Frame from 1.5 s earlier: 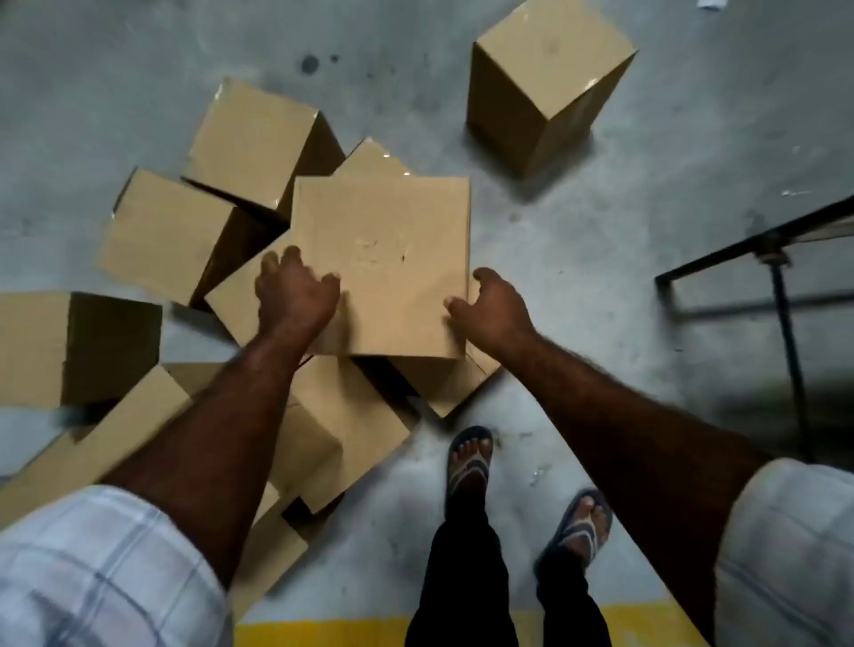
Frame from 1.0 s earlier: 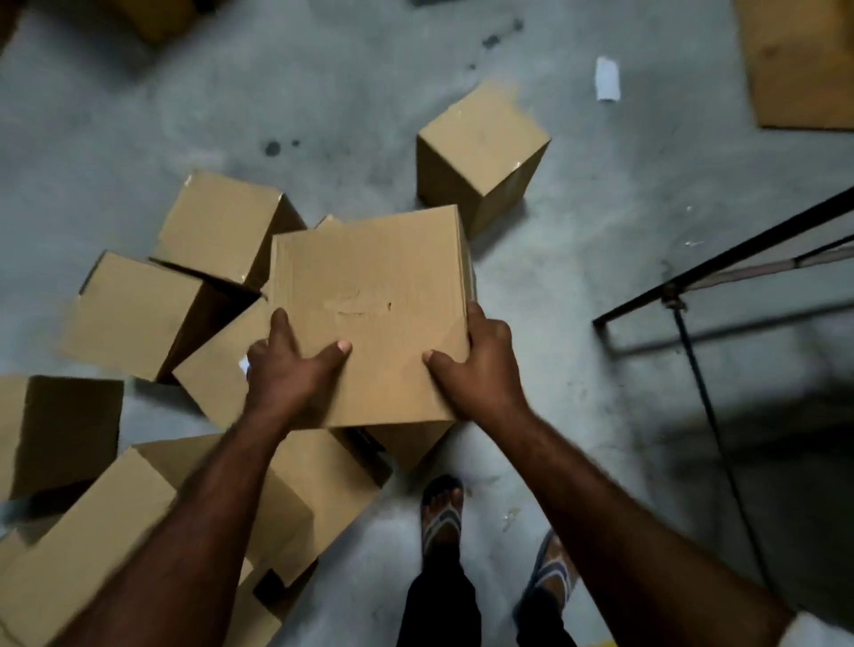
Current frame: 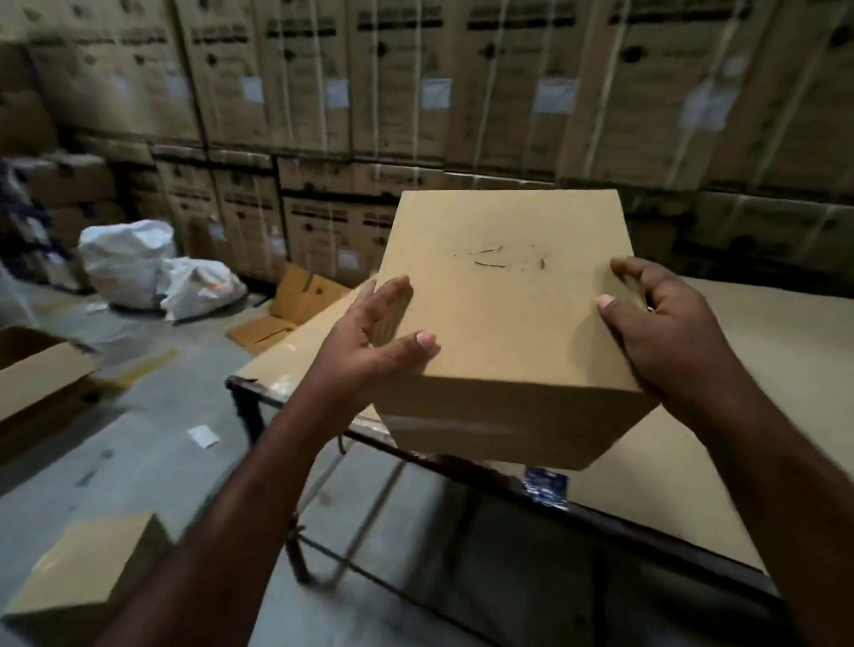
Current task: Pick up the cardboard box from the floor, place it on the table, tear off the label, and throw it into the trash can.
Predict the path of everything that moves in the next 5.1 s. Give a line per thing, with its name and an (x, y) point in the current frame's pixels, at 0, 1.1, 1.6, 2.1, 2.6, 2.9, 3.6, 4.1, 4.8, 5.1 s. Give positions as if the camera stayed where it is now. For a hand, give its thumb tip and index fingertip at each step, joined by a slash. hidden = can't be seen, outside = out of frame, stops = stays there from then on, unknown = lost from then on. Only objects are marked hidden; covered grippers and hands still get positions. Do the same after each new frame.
cardboard box with scratches and crinkled tape: (507, 324) (752, 370) (753, 342) (786, 345) (815, 338) (828, 333) (785, 334) (772, 339) stops
white barcode label with clear tape: hidden (658, 341) (722, 346) (796, 310) (850, 296) (828, 293) (779, 286) (751, 290) (769, 273) hidden
left hand: (437, 341)/(408, 282) (667, 289)/(650, 277) (710, 296)/(670, 288) (728, 267)/(718, 247) (774, 247)/(789, 225) (774, 249)/(783, 224) (722, 256)/(714, 235) (702, 262)/(698, 247) (693, 265)/(688, 249) (694, 264)/(680, 253)
right hand: (605, 293)/(621, 248) (791, 313)/(802, 304) (814, 348)/(803, 320) outside outside (809, 271)/(806, 253) (756, 268)/(754, 263) (722, 276)/(724, 269) (740, 268)/(742, 269) (717, 286)/(724, 283)

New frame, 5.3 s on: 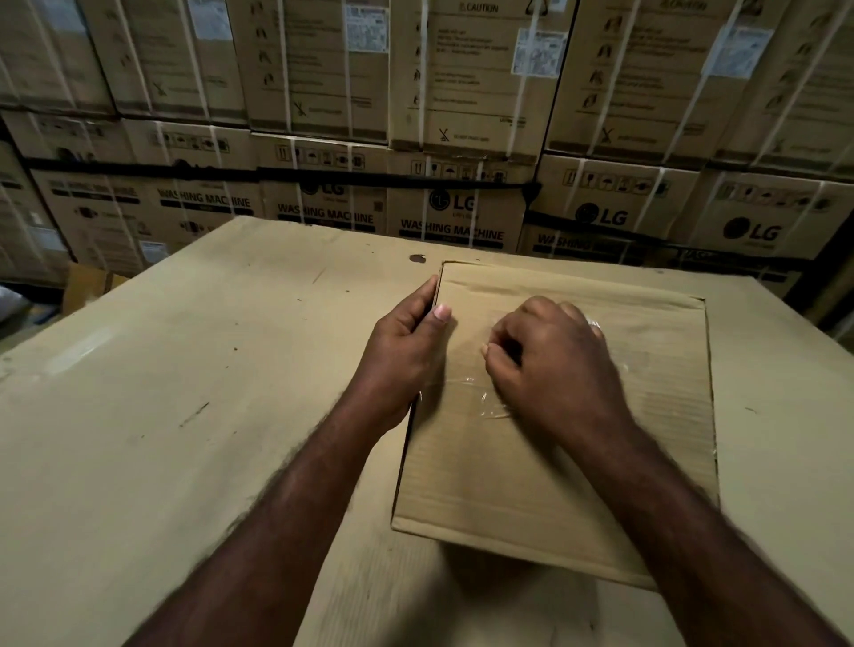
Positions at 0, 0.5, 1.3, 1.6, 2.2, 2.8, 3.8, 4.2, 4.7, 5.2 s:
cardboard box with scratches and crinkled tape: (558, 420) (555, 416) (555, 422) (563, 420) (568, 446) stops
white barcode label with clear tape: hidden hidden (580, 325) (550, 322) (570, 341) (596, 350) (548, 227) (545, 235) stops
left hand: (447, 308)/(440, 280) (448, 305)/(439, 278) (452, 306)/(442, 272) (483, 287)/(472, 295) (537, 325)/(533, 304) (586, 327)/(597, 297) (519, 231)/(512, 236) (516, 231)/(509, 231) (512, 231)/(506, 232) (510, 232)/(502, 234)
right hand: (485, 338)/(492, 337) (493, 332)/(495, 334) (494, 340)/(501, 342) (531, 332)/(529, 334) (620, 317)/(607, 288) (625, 353)/(625, 334) (570, 450)/(579, 419) (487, 365)/(543, 295) (451, 373)/(484, 307) (459, 394)/(489, 328)

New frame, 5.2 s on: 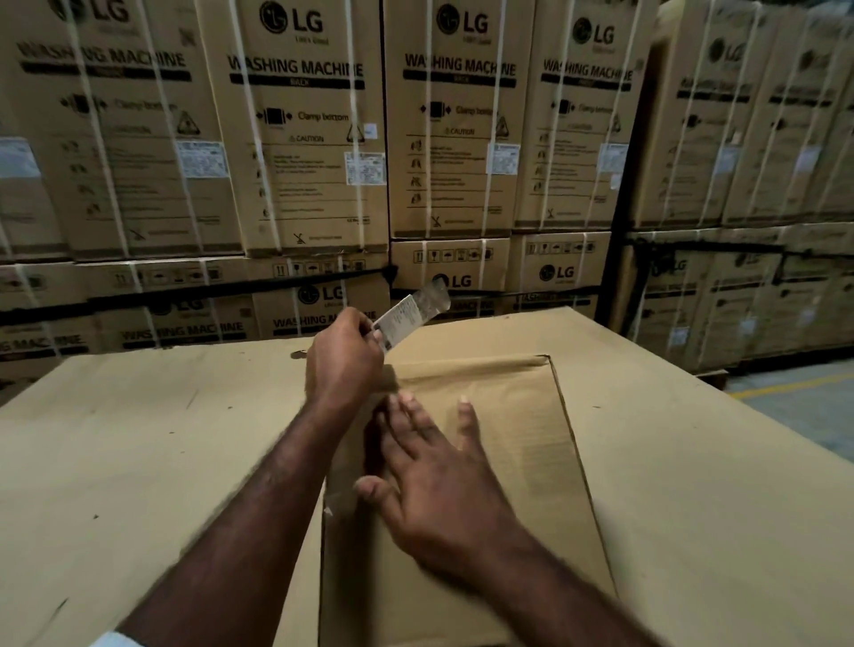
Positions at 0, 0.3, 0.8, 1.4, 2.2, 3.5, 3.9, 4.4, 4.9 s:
cardboard box with scratches and crinkled tape: (460, 504) (460, 504) (559, 502) outside outside (788, 473) stops
white barcode label with clear tape: (399, 321) (402, 310) (468, 266) outside outside hidden outside hidden hidden
left hand: (375, 324)/(370, 328) (374, 323)/(372, 321) (442, 295)/(442, 287) outside outside outside outside outside unknown
right hand: (365, 469)/(378, 406) (507, 441)/(541, 389) (631, 450)/(662, 438) outside outside unknown

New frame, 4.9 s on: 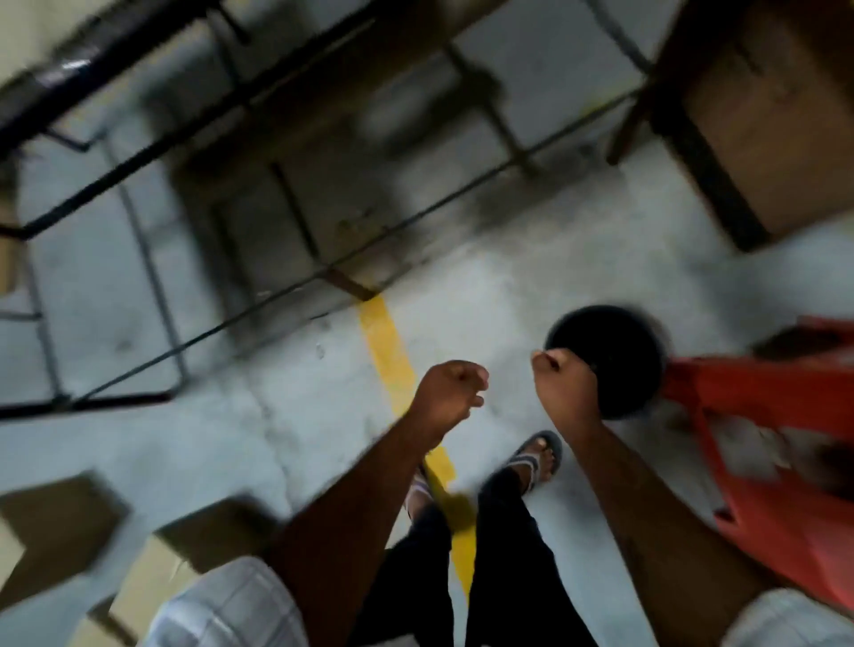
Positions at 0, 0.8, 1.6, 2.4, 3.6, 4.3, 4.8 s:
left hand: (486, 384)/(485, 386) outside outside outside unknown
right hand: (537, 357)/(536, 374) outside outside outside unknown

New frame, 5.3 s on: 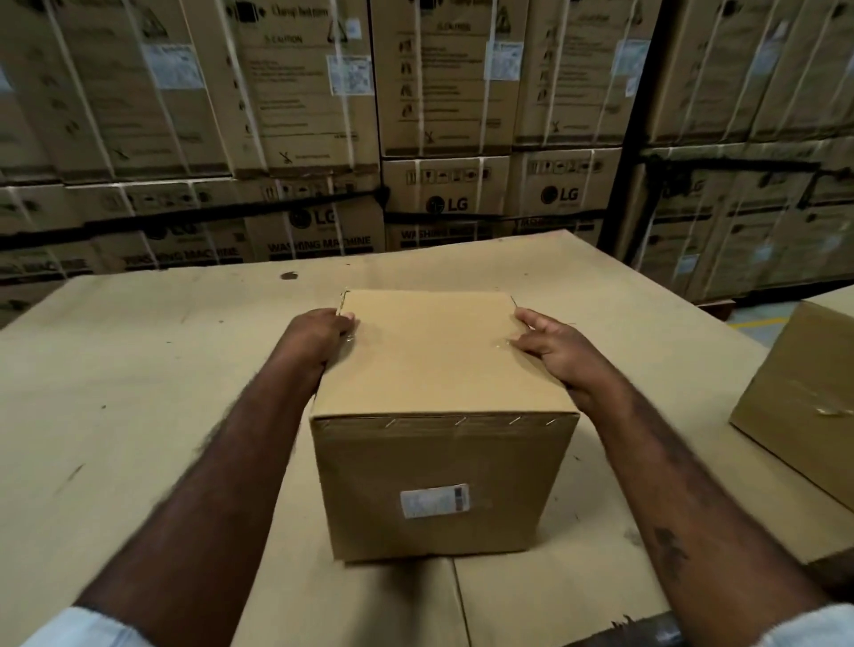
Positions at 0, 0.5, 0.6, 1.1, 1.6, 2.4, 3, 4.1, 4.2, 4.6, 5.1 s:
plain taped cardboard box: (440, 420) (441, 412) (456, 397) (449, 407) (442, 393) (439, 414) stops
white barcode label with clear tape: (435, 502) (443, 488) (458, 465) (442, 379) (437, 350) hidden hidden (420, 342) (419, 343) (423, 330) (418, 322)
left hand: (354, 316)/(360, 321) (350, 397)/(330, 361) (372, 373)/(331, 327) (358, 292)/(346, 267) (365, 288)/(358, 272) (477, 328)/(477, 325) (494, 333)/(490, 313) (451, 313)/(452, 319) (453, 312)/(455, 320) (417, 308)/(421, 294) (404, 318)/(409, 316)
right hand: (511, 346)/(513, 318) (544, 417)/(525, 341) (522, 380)/(530, 310) (519, 285)/(533, 263) (532, 329)/(508, 306) (518, 316)/(494, 303) (510, 312)/(493, 315) (442, 331)/(469, 274) (454, 328)/(469, 276) (441, 307)/(462, 272) (444, 302)/(460, 269)

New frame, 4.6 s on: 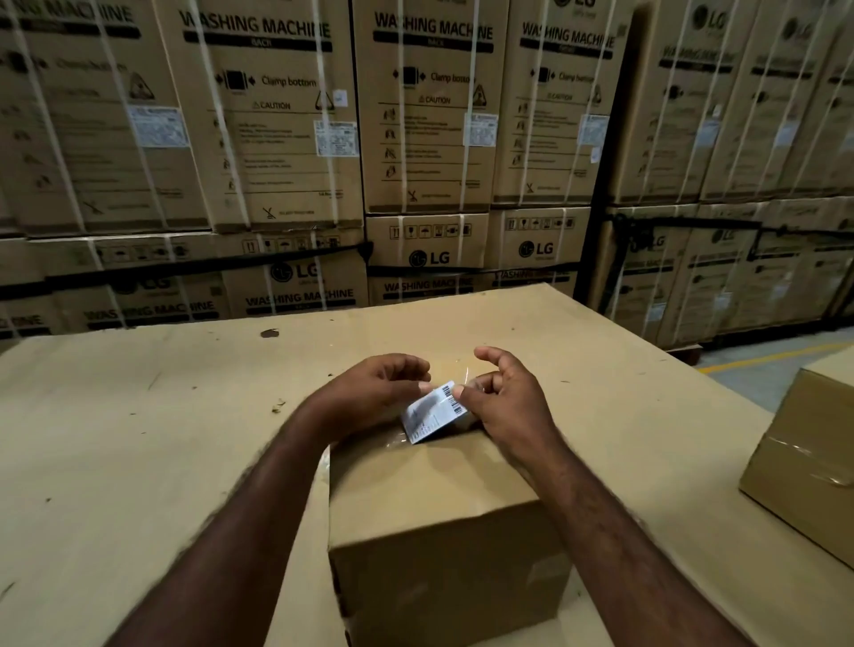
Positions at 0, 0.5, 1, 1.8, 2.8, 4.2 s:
plain taped cardboard box: (447, 514) (447, 514) (447, 514) (447, 514) (447, 514) (607, 426)
white barcode label with clear tape: (434, 412) (432, 408) (389, 323) (393, 348) (392, 347) (607, 317)
left hand: (427, 388)/(428, 371) (416, 402)/(421, 401) (378, 332)/(379, 337) (379, 350)/(374, 357) (378, 344)/(375, 354) (585, 313)/(573, 320)
right hand: (453, 389)/(473, 350) (460, 386)/(474, 350) (415, 429)/(412, 422) (346, 450)/(368, 410) (359, 456)/(379, 419) (721, 403)/(744, 444)

